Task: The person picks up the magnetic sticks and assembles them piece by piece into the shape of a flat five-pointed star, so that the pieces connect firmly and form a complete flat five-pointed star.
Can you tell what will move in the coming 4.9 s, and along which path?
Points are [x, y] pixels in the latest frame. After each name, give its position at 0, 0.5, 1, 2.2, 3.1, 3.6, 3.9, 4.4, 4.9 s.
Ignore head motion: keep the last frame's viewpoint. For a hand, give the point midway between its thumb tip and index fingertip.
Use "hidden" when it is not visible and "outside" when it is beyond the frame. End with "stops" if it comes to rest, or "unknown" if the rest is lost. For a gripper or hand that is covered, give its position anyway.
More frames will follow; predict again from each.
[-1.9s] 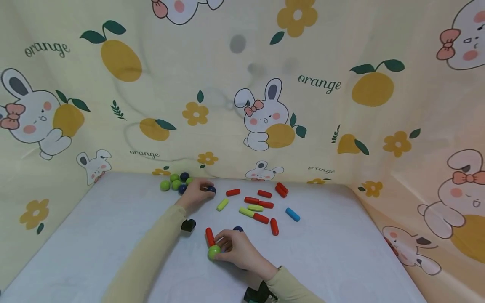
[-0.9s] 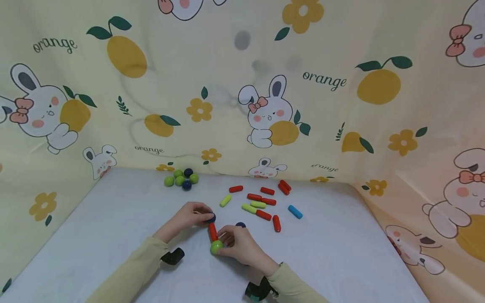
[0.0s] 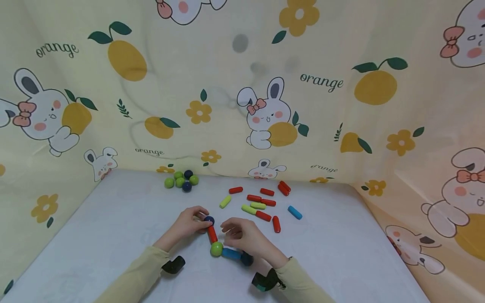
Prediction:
magnetic stick and ball assembly: [230, 253] [230, 254] [232, 262] [232, 265] stops
dark blue magnetic ball: [209, 221] [211, 221] [216, 224] stops
red magnetic stick: [264, 215] [264, 215] [264, 215] [261, 214] [242, 210] [229, 220] stops
left hand: [215, 219] [216, 220] [222, 223] stops
right hand: [227, 233] [240, 222] [251, 230] [259, 213] [243, 210] [229, 219] [228, 220] [247, 214] [258, 259]

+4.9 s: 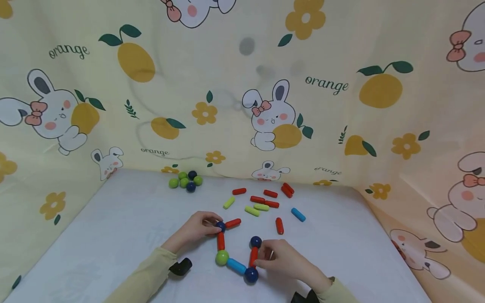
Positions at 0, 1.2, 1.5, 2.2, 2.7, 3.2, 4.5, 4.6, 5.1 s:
magnetic stick and ball assembly: [236, 266] [238, 249] [238, 248] [238, 250] stops
dark blue magnetic ball: [221, 226] [208, 245] stops
red magnetic stick: [233, 223] [207, 230] [206, 230] [207, 229] [209, 229] stops
left hand: [227, 225] [214, 236] [214, 235] [213, 235] [212, 236] [212, 233] [193, 189] [196, 186] [201, 192]
right hand: [261, 260] [261, 226] [258, 219] [219, 237] [219, 240] [219, 237] stops

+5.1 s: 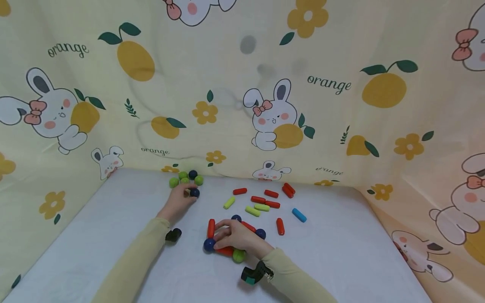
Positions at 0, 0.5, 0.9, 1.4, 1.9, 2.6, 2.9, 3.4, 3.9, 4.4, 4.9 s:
magnetic stick and ball assembly: [239, 254] [239, 255] [239, 255] [239, 255] [239, 254] [236, 264] [233, 264] [232, 264] [232, 263] [231, 259] [231, 259]
dark blue magnetic ball: [209, 245] [209, 246] [209, 246] [209, 246] [209, 246] [209, 248] [212, 242] [213, 240] [214, 238] [216, 234] [216, 234]
red magnetic stick: [211, 228] [211, 229] [211, 229] [211, 232] [213, 228] [217, 230] [222, 227] [225, 226] [227, 224] stops
dark blue magnetic ball: [195, 193] [205, 207] [210, 215] [213, 215] [215, 216] [221, 219] [229, 218] [233, 218] [234, 216] stops
lime green magnetic stick: [252, 211] [252, 211] [252, 211] [252, 211] [252, 211] [252, 211] [252, 211] [252, 211] [250, 211] [253, 218] [248, 220]
left hand: [201, 192] [211, 205] [216, 212] [219, 216] [220, 220] [224, 224] [230, 222] [233, 220] [234, 218] [236, 216] [237, 215]

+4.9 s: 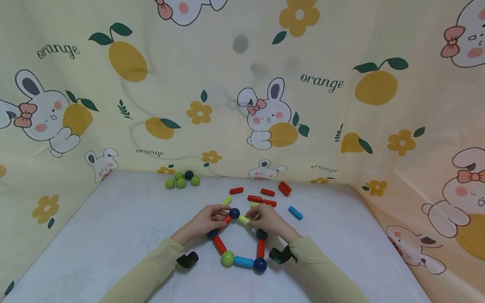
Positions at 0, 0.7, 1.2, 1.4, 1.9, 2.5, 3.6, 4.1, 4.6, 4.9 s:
magnetic stick and ball assembly: [228, 258] [228, 259] [228, 258] [229, 259] [229, 259] [229, 259] [240, 247] [236, 246] [227, 246] [222, 244]
dark blue magnetic ball: [213, 234] [212, 234] [213, 233] [214, 232] [216, 232] [216, 231] [219, 232] [216, 230] [207, 231] [200, 231]
red magnetic stick: [226, 221] [223, 225] [224, 225] [226, 225] [227, 225] [227, 224] [230, 225] [227, 224] [218, 225] [211, 224]
dark blue magnetic ball: [234, 214] [234, 213] [236, 213] [237, 213] [239, 215] [238, 218] [239, 218] [237, 217] [229, 217] [223, 216]
lime green magnetic stick: [245, 220] [245, 220] [247, 221] [248, 222] [250, 224] [249, 226] [251, 225] [248, 226] [239, 226] [233, 225]
left hand: [234, 215] [241, 211] [243, 211] [244, 212] [245, 213] [227, 231] [227, 231] [222, 229] [213, 229] [207, 229]
right hand: [251, 221] [260, 221] [266, 233] [266, 233] [265, 233] [258, 230] [263, 229] [261, 231] [254, 232] [258, 222]

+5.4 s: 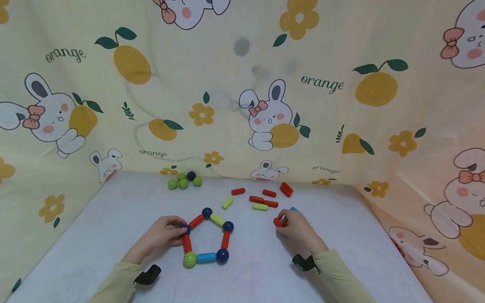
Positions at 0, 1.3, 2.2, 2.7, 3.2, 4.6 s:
red magnetic stick: [278, 222] [235, 227] stops
lime green magnetic stick: [227, 203] [227, 203] [227, 203] [231, 207] [246, 212] [234, 247]
right hand: [280, 224] [238, 228] [233, 200] [235, 206] [248, 212] [238, 245]

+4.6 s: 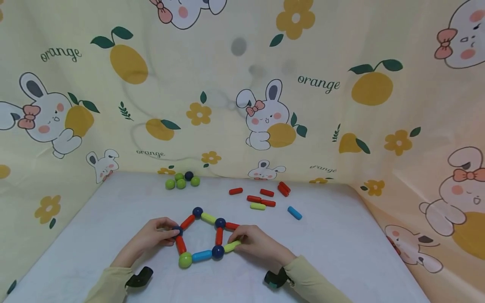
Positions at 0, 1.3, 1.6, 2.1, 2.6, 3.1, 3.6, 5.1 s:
magnetic stick and ball assembly: [201, 238] [202, 236] [202, 236] [207, 238] [213, 241] [217, 240] [225, 241] [230, 244]
dark blue magnetic ball: [178, 231] [178, 231] [179, 233] [181, 242] [191, 257] [203, 261] [226, 266] [235, 269]
red magnetic stick: [187, 222] [187, 222] [186, 223] [187, 229] [191, 241] [197, 247] [213, 258] [220, 264]
dark blue magnetic ball: [198, 213] [196, 212] [195, 212] [192, 217] [190, 228] [191, 234] [199, 250] [205, 258]
lime green magnetic stick: [208, 218] [208, 216] [207, 216] [206, 218] [204, 224] [203, 225] [205, 235] [209, 242]
red magnetic stick: [232, 226] [233, 223] [233, 220] [232, 216] [228, 212] [223, 209] [214, 212] [214, 215]
lime green magnetic stick: [232, 246] [234, 242] [235, 238] [239, 233] [241, 224] [239, 216] [231, 211] [232, 213]
left hand: [184, 230] [184, 230] [184, 232] [188, 240] [189, 235] [197, 237] [202, 246] [180, 181]
right hand: [236, 245] [238, 239] [239, 235] [248, 229] [243, 239] [245, 229] [248, 222] [256, 240]

